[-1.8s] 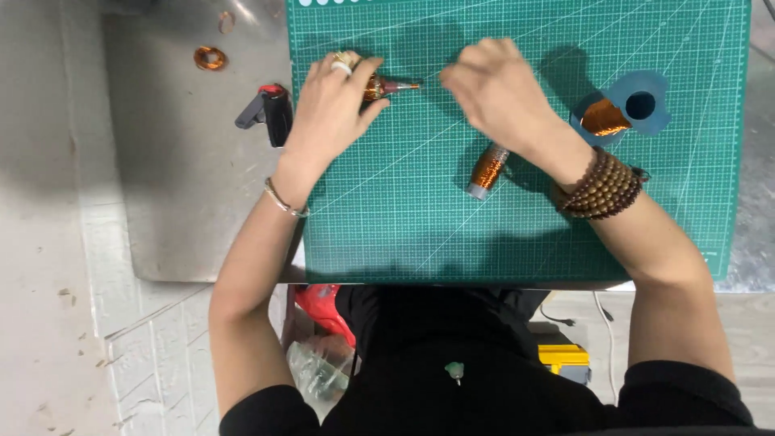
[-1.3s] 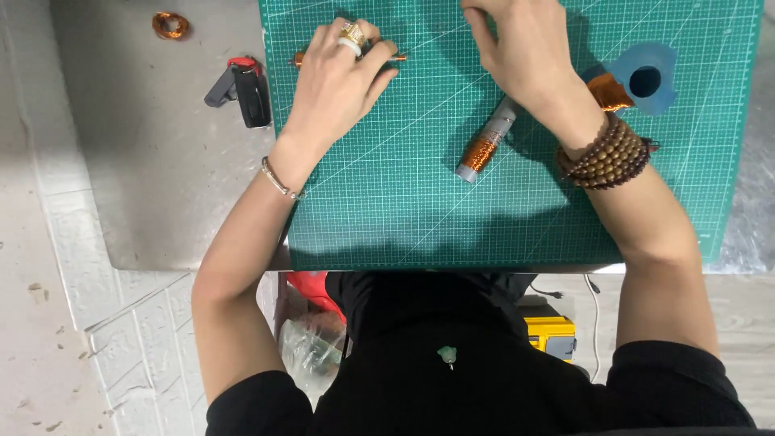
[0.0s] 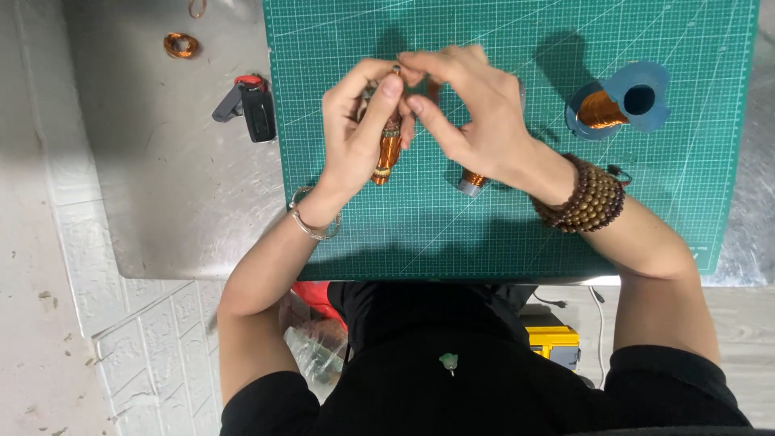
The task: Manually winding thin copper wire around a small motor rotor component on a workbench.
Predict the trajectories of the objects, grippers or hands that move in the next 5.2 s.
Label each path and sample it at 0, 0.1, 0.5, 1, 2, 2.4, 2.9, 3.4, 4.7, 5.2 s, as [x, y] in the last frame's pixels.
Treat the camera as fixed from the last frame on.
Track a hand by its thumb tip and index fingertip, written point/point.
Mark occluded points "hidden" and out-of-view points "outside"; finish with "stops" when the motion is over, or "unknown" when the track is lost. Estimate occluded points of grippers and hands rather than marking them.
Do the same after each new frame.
left hand: [399, 83]/[415, 86] [394, 78]/[411, 82] [390, 85]/[417, 67] [389, 85]/[411, 72] [388, 81]/[416, 64] [392, 78]/[411, 53] [393, 78]/[415, 67] [391, 75]/[415, 62] [393, 90]/[420, 71] [393, 91]/[419, 70]
right hand: [412, 96]/[406, 63] [412, 99]/[409, 73] [415, 86]/[420, 84] [417, 78]/[423, 78] [412, 72]/[419, 72] [411, 80]/[409, 80] [411, 81]/[407, 80] [409, 75]/[410, 82] [406, 91]/[408, 89] [406, 88]/[411, 94]

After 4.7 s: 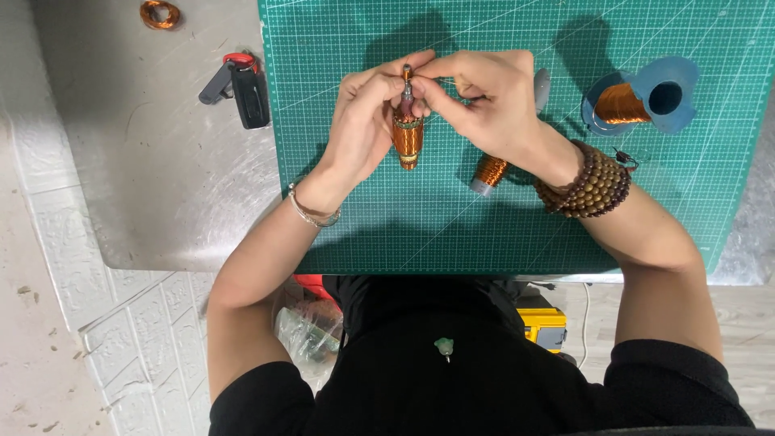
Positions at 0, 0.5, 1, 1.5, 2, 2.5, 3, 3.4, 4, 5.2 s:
thin copper wire strand: [417, 76] [419, 76] [417, 84] [434, 71] [427, 73] [418, 78] [425, 69] [424, 69] [421, 74] [429, 66]
left hand: [401, 80]/[430, 58] [401, 80]/[429, 57] [407, 84]/[424, 98] [416, 82]/[433, 58] [409, 84]/[427, 66] [394, 81]/[419, 78] [414, 84]/[427, 50] [405, 78]/[427, 56] [402, 81]/[426, 73] [410, 77]/[429, 58]
right hand: [416, 83]/[418, 80] [416, 79]/[421, 86] [415, 90]/[416, 85] [433, 78]/[435, 71] [426, 76]/[426, 78] [419, 81]/[420, 80] [427, 75]/[422, 68] [426, 75]/[424, 70] [417, 81]/[422, 85] [426, 67]/[437, 76]

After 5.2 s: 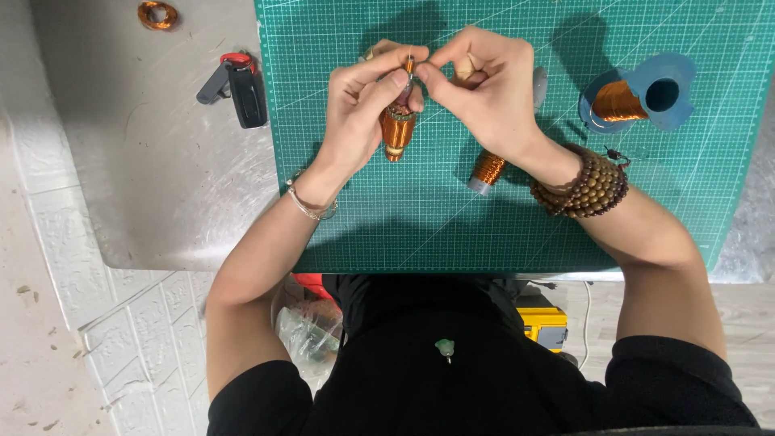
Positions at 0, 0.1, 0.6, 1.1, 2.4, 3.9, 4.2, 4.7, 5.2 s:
thin copper wire strand: [423, 63] [419, 67] [413, 86] [411, 89] [423, 60] [414, 82] [417, 80] [414, 86] [426, 69]
left hand: [404, 74]/[423, 54] [403, 77]/[423, 63] [401, 94]/[426, 82] [399, 100]/[429, 84] [408, 67]/[423, 42] [400, 83]/[411, 73] [397, 82]/[412, 76] [398, 93]/[409, 82] [406, 73]/[428, 54]
right hand: [420, 64]/[431, 73] [417, 69]/[427, 77] [407, 91]/[416, 93] [407, 97]/[405, 89] [424, 62]/[418, 54] [413, 85]/[413, 84] [414, 85]/[414, 83] [410, 89]/[412, 93] [426, 75]/[431, 78]

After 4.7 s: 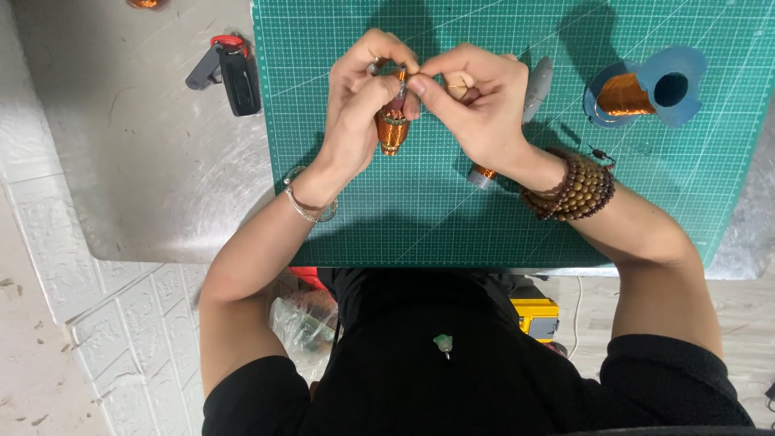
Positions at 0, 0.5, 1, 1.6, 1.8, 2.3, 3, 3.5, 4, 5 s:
copper-wound motor rotor: [394, 117] [404, 105] [395, 112] [397, 112] [398, 114] [404, 104] [396, 114] stops
thin copper wire strand: [417, 75] [430, 57] [434, 76] [433, 70] [432, 67] [440, 61] [431, 63] [436, 53] stops
left hand: [399, 82]/[412, 71] [408, 60]/[432, 41] [405, 73]/[415, 60] [406, 71]/[425, 60] [412, 77]/[433, 48] [418, 69]/[433, 34] [412, 68]/[431, 46] [415, 65]/[432, 34] [425, 72]/[433, 39] [416, 69]/[432, 39]
right hand: [413, 78]/[415, 82] [430, 63]/[435, 67] [421, 73]/[426, 71] [422, 72]/[426, 67] [422, 69]/[425, 69] [429, 57]/[437, 62] [424, 61]/[434, 67] [427, 55]/[437, 58] [427, 52]/[436, 62] [429, 49]/[435, 59]

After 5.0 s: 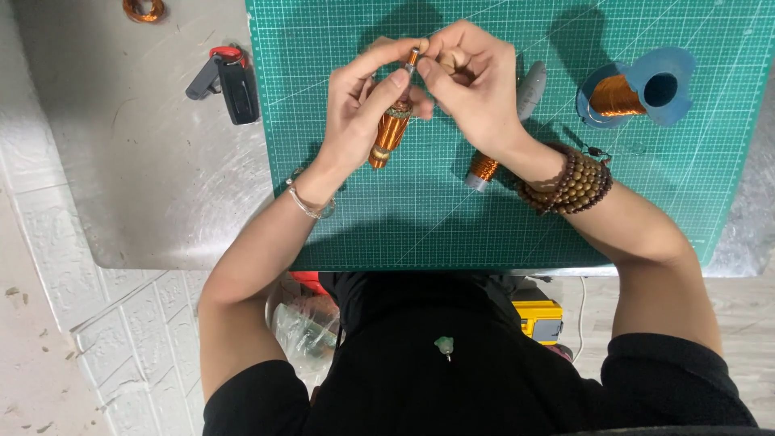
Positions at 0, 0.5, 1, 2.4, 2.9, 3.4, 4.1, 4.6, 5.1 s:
thin copper wire strand: [427, 58] [432, 58] [423, 64] [418, 78] [428, 63] [424, 76] [422, 78] [421, 80] [424, 71]
left hand: [408, 73]/[423, 45] [420, 80]/[427, 46] [403, 74]/[418, 56] [400, 87]/[412, 77] [404, 73]/[425, 48] [406, 81]/[418, 67] [403, 78]/[421, 66] [402, 84]/[419, 76] [407, 80]/[418, 65]
right hand: [421, 55]/[427, 64] [424, 58]/[425, 62] [414, 65]/[420, 67] [411, 81]/[418, 82] [423, 64]/[429, 67] [414, 75]/[427, 81] [415, 78]/[426, 81] [414, 79]/[424, 83] [419, 74]/[421, 79]

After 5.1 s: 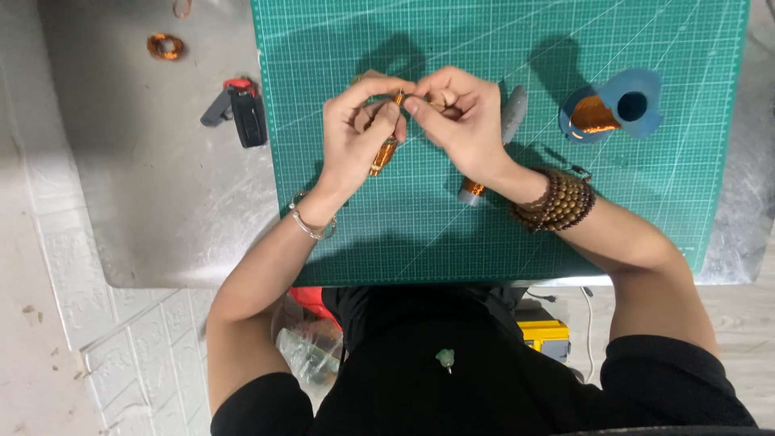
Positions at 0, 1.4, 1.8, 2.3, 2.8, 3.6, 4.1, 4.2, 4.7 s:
left hand: [399, 105]/[408, 92] [393, 104]/[384, 113] [396, 106]/[384, 115] [404, 110]/[397, 105] [404, 103]/[413, 86] [396, 105]/[405, 98] [395, 105]/[401, 107] [396, 106]/[402, 105] [394, 106]/[394, 96]
right hand: [409, 100]/[412, 104] [406, 103]/[411, 108] [407, 105]/[410, 111] [409, 101]/[413, 104] [413, 94]/[419, 96] [406, 101]/[410, 106] [404, 108]/[407, 111] [405, 106]/[407, 110] [398, 99]/[397, 93]

